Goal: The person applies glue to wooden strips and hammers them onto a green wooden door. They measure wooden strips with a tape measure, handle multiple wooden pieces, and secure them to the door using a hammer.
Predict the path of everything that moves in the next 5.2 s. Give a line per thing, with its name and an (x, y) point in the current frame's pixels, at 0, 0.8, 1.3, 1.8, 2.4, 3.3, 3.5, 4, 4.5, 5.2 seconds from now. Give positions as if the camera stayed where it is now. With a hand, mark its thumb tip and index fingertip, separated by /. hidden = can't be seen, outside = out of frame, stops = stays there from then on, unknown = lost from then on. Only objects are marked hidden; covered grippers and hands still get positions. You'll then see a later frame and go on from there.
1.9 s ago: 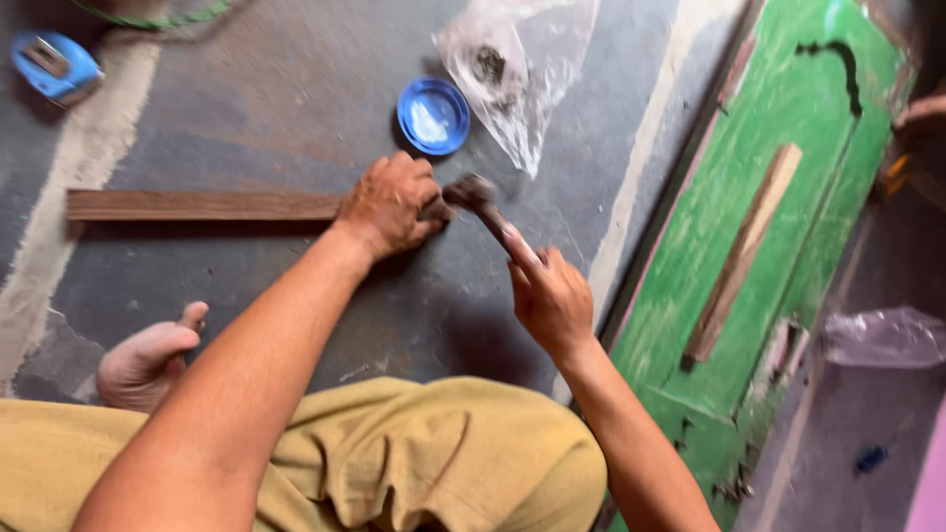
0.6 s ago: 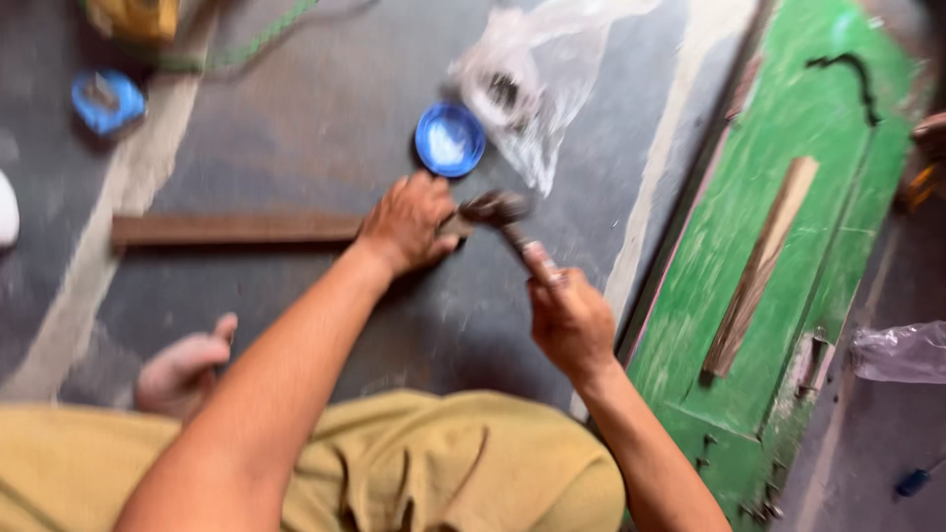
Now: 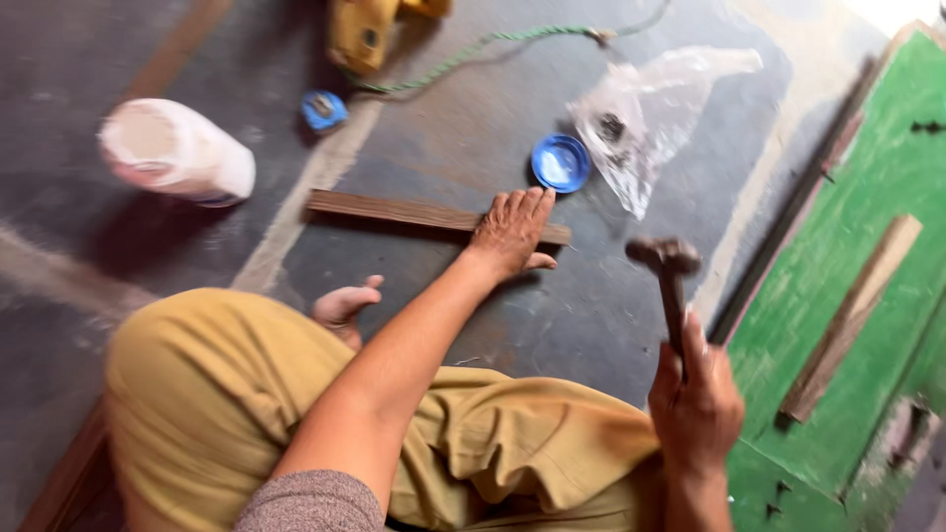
ball-peen hammer: (673, 303) (694, 314) (698, 298) (697, 293) (760, 320) (801, 373) (826, 372) (827, 369) (774, 358) (748, 339)
brown wooden strip: (436, 217) (461, 243) (472, 227) (484, 213) (679, 271) (616, 278) (617, 279) (613, 272) (608, 279) (491, 255)
left hand: (549, 264)/(546, 192) (503, 251)/(505, 241) (359, 202)/(364, 191) (390, 166)/(401, 126) (697, 281)/(705, 258) (696, 321)/(672, 294) (697, 321)/(668, 297) (690, 319)/(665, 293) (689, 321)/(665, 295) (558, 264)/(550, 233)
right hand: (664, 342)/(686, 308) (683, 337)/(709, 311) (688, 339)/(712, 313) (686, 330)/(715, 304) (728, 347)/(779, 333) (778, 405)/(824, 384) (795, 402)/(850, 387) (791, 397)/(842, 382) (751, 392)/(788, 360) (721, 376)/(769, 347)

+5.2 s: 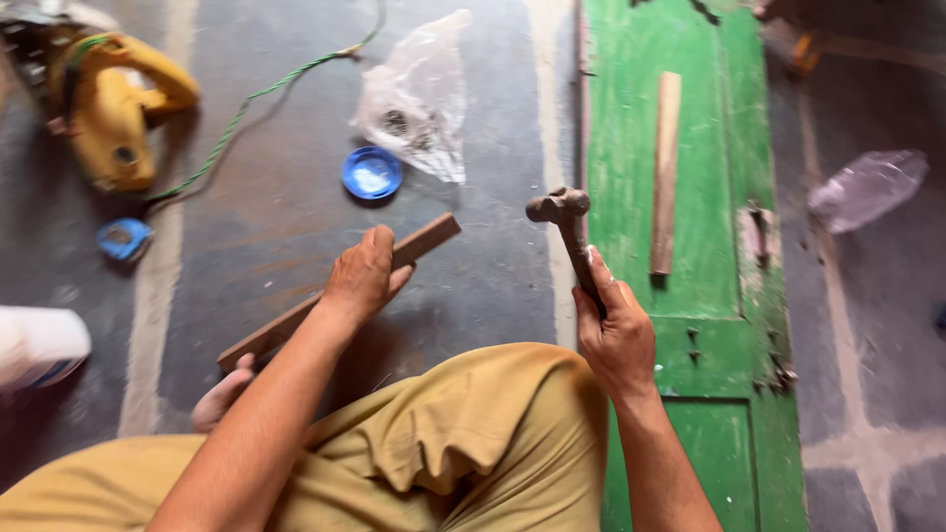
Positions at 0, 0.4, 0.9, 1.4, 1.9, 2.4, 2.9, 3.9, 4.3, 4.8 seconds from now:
ball-peen hammer: (576, 251) (515, 258) (481, 258) (458, 261) (478, 237) (470, 255) (460, 270) (505, 224) (490, 249) (472, 276)
brown wooden strip: (343, 291) (290, 294) (286, 308) (279, 306) (273, 300) (283, 310) (280, 319) (266, 311) (281, 303) (285, 315)
left hand: (411, 267)/(388, 244) (376, 271)/(356, 261) (382, 282)/(377, 247) (375, 276)/(369, 259) (380, 280)/(362, 258) (385, 289)/(374, 261) (382, 283)/(372, 256) (404, 285)/(392, 267) stops
right hand: (576, 293)/(592, 249) (521, 298)/(522, 258) (502, 287)/(484, 254) (482, 276)/(455, 252) (491, 265)/(478, 226) (485, 281)/(467, 248) (470, 280)/(445, 248) (497, 253)/(495, 211) (495, 276)/(482, 238) (480, 287)/(456, 256)

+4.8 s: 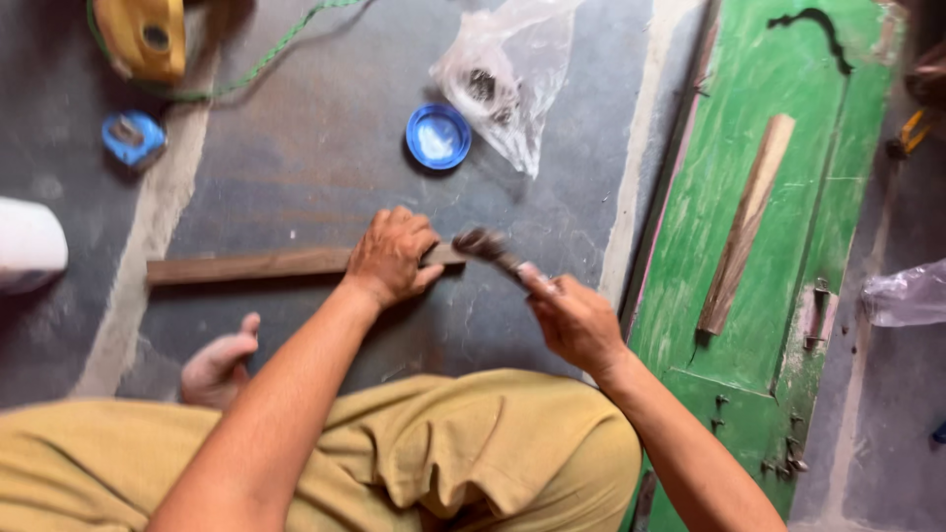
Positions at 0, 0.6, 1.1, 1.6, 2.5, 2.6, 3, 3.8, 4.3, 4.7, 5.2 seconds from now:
ball-peen hammer: (511, 269) (512, 260) (518, 250) (500, 256) (519, 259) stops
brown wooden strip: (307, 263) (316, 273) (328, 245) (323, 149) (424, 162) (385, 156) outside outside stops
left hand: (438, 259)/(432, 234) (446, 261)/(432, 219) (330, 256)/(323, 239) (326, 196)/(299, 170) (358, 310)/(234, 223) (377, 333)/(295, 259) (3, 275)/outside outside outside outside outside
right hand: (530, 291)/(520, 256) (530, 292)/(514, 255) (535, 299)/(519, 259) (519, 292)/(505, 257) (448, 335)/(475, 301) (410, 347)/(431, 305) (275, 429)/(293, 378) (367, 345)/(408, 284) (382, 341)/(408, 282) (362, 337)/(388, 281) (377, 341)/(401, 286)

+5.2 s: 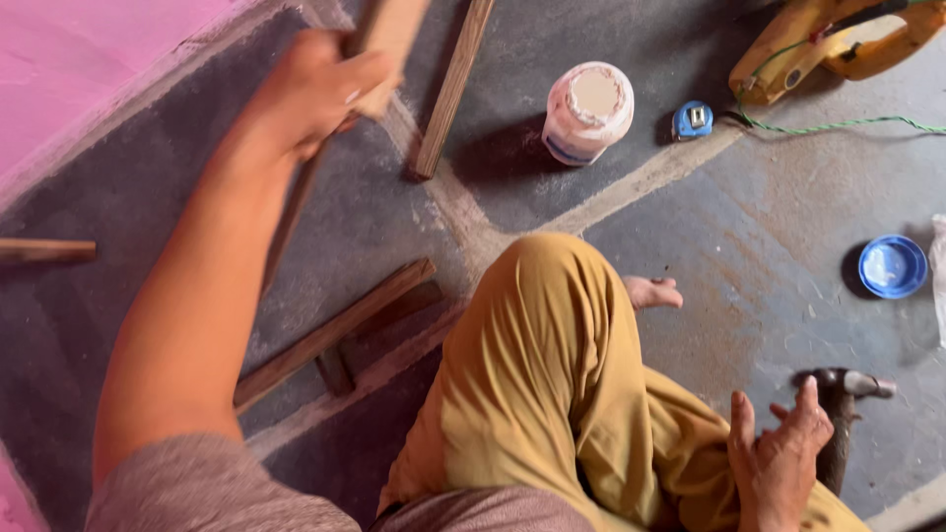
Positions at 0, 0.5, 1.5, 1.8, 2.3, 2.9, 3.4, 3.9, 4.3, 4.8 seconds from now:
dark brown wooden strip: (310, 170) (475, 425) hidden outside (229, 466) outside (642, 524) (650, 498) (655, 484) (591, 413)
light brown wooden strip: (390, 41) (698, 259) (599, 226) (500, 275) (469, 247) (467, 262) (516, 296) (560, 327) (591, 350) (631, 342)
left hand: (396, 66)/(391, 85) (546, 457)/(542, 430) (202, 160)/(351, 211) (304, 155)/(399, 175) (330, 127)/(372, 139) (441, 155)/(472, 178) (621, 193)/(622, 210) (615, 216)/(617, 226) (600, 179)/(604, 178) (636, 177)/(640, 174)
right hand: (738, 401)/(814, 380) (674, 367)/(626, 291) (537, 467)/(553, 389) (490, 442)/(518, 374) (459, 385)/(470, 320) (514, 411)/(528, 372) unknown

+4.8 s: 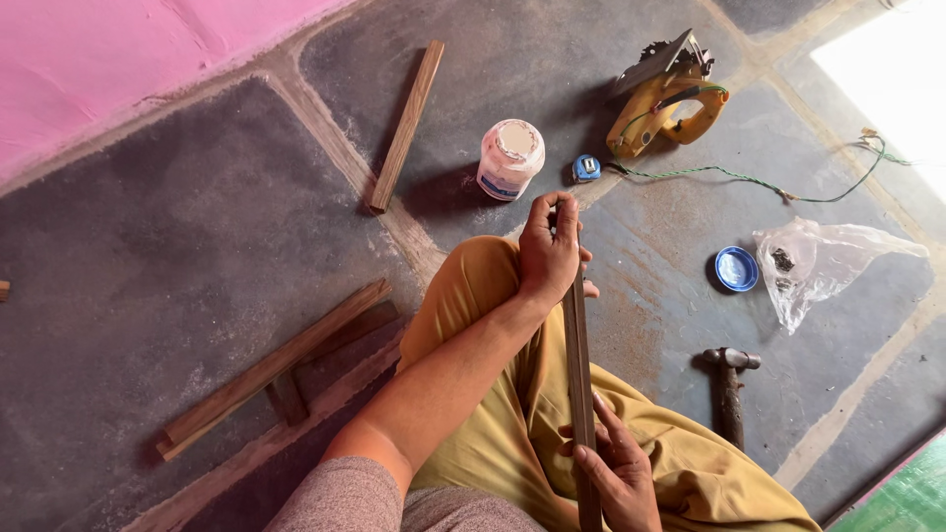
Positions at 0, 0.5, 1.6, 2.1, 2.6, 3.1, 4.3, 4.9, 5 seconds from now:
dark brown wooden strip: (575, 362) (627, 335) (557, 352) (582, 340) (553, 357) (423, 185) (414, 143) stops
light brown wooden strip: (584, 362) (643, 335) (573, 350) (594, 339) (564, 357) (446, 173) (442, 159) (448, 167) (448, 167)
pair of wooden strips: (276, 368) (276, 368) (329, 265) (355, 187) (263, 167) (193, 182) (241, 223) (290, 176) (303, 165)
left hand: (578, 201)/(579, 202) (361, 293)/(328, 248) (319, 241)/(336, 241) (392, 251)/(378, 204) (331, 236)/(326, 208) (245, 226)/(242, 208) (265, 219)/(268, 211) (307, 178)/(309, 174) (313, 167)/(314, 163)
right hand: (582, 449)/(596, 399) (625, 444)/(637, 392) (573, 448)/(587, 388) (583, 437)/(600, 384) (563, 447)/(582, 388) (442, 225)/(451, 196) (427, 181)/(439, 183) (308, 212)/(314, 184) (312, 209)/(314, 189)

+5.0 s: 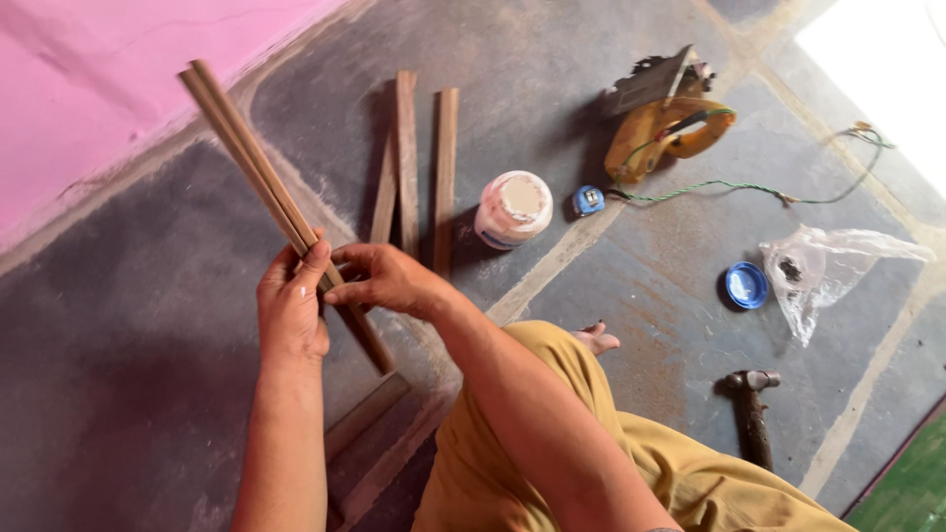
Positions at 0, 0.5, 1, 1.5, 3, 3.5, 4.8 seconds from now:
brown wooden strip: (387, 185) (408, 195) (396, 175) (397, 182) (379, 165) (376, 178) (376, 178)
pair of wooden strips: (290, 222) (413, 118) (514, 136) (524, 138) (603, 223) (585, 253) (610, 263)
blue tape measure: (588, 199) (588, 199) (588, 199) (588, 199) (588, 199) (588, 199) (532, 332)
left hand: (318, 246)/(314, 234) (391, 231)/(376, 216) (386, 250)/(381, 249) (389, 263)/(381, 259) (385, 255)/(355, 238) (430, 246)/(404, 228) (553, 370)/(538, 301)
right hand: (325, 300)/(316, 262) (411, 203)/(410, 185) (502, 154)/(513, 135) (514, 141)/(524, 129) (605, 251)/(621, 234) (589, 243)/(606, 212) (556, 342)/(550, 284)

